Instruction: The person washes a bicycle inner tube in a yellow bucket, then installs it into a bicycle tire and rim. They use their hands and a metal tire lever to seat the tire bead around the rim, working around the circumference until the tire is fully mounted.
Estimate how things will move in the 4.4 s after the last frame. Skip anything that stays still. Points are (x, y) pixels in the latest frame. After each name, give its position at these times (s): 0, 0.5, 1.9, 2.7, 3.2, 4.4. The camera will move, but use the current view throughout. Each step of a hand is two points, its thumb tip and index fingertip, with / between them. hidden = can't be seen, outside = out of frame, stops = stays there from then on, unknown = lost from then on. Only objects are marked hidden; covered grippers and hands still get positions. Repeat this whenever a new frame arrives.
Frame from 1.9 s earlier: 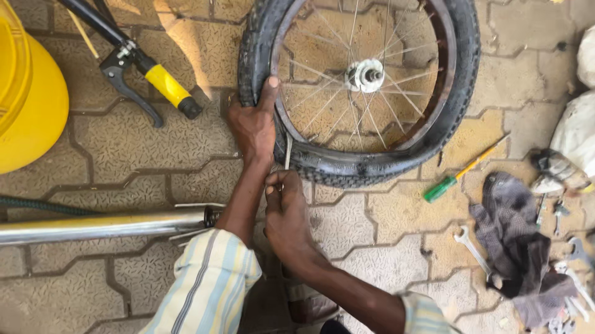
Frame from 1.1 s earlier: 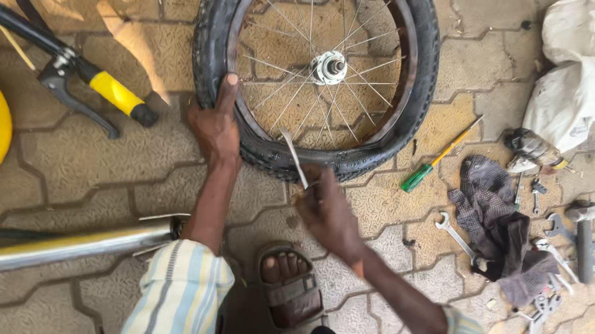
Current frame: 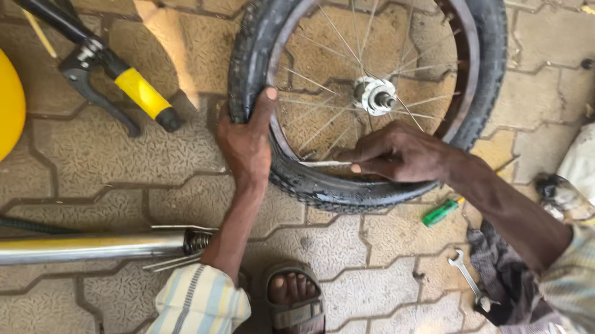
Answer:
bicycle wheel with black tire: (372, 93) (370, 94) (373, 95) (370, 90) (369, 91) (446, 132)
metal tire lever: (335, 164) (326, 167) (332, 157) (381, 159) (338, 169) (357, 170)
left hand: (269, 99)/(262, 102) (269, 95)/(258, 104) (281, 83)/(263, 85) (282, 40)/(231, 21) (319, 11)/outside (506, 72)/(424, 17)
right hand: (358, 165)/(337, 164) (330, 170)/(314, 170) (330, 180)/(340, 161) (368, 176)/(376, 169) (350, 176)/(349, 174) (384, 203)/(377, 178)

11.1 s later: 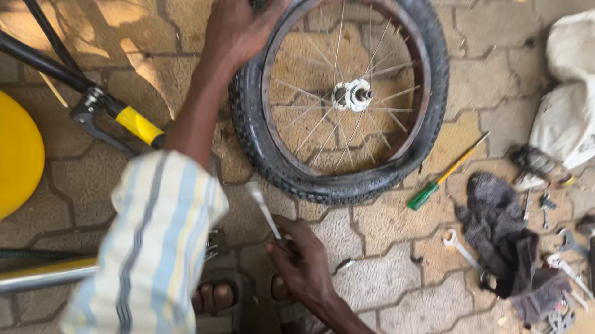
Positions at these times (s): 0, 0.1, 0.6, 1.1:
bicycle wheel with black tire: (350, 94) (349, 94) (349, 97) (335, 104)
metal tire lever: (269, 217) (302, 207) (88, 45) outside
left hand: outside (278, 9)/(234, 3) (291, 123)/(239, 124) (287, 114)/(218, 112)
right hand: (275, 247)/(280, 219) (297, 235)/(307, 209) (214, 102)/(153, 47) outside

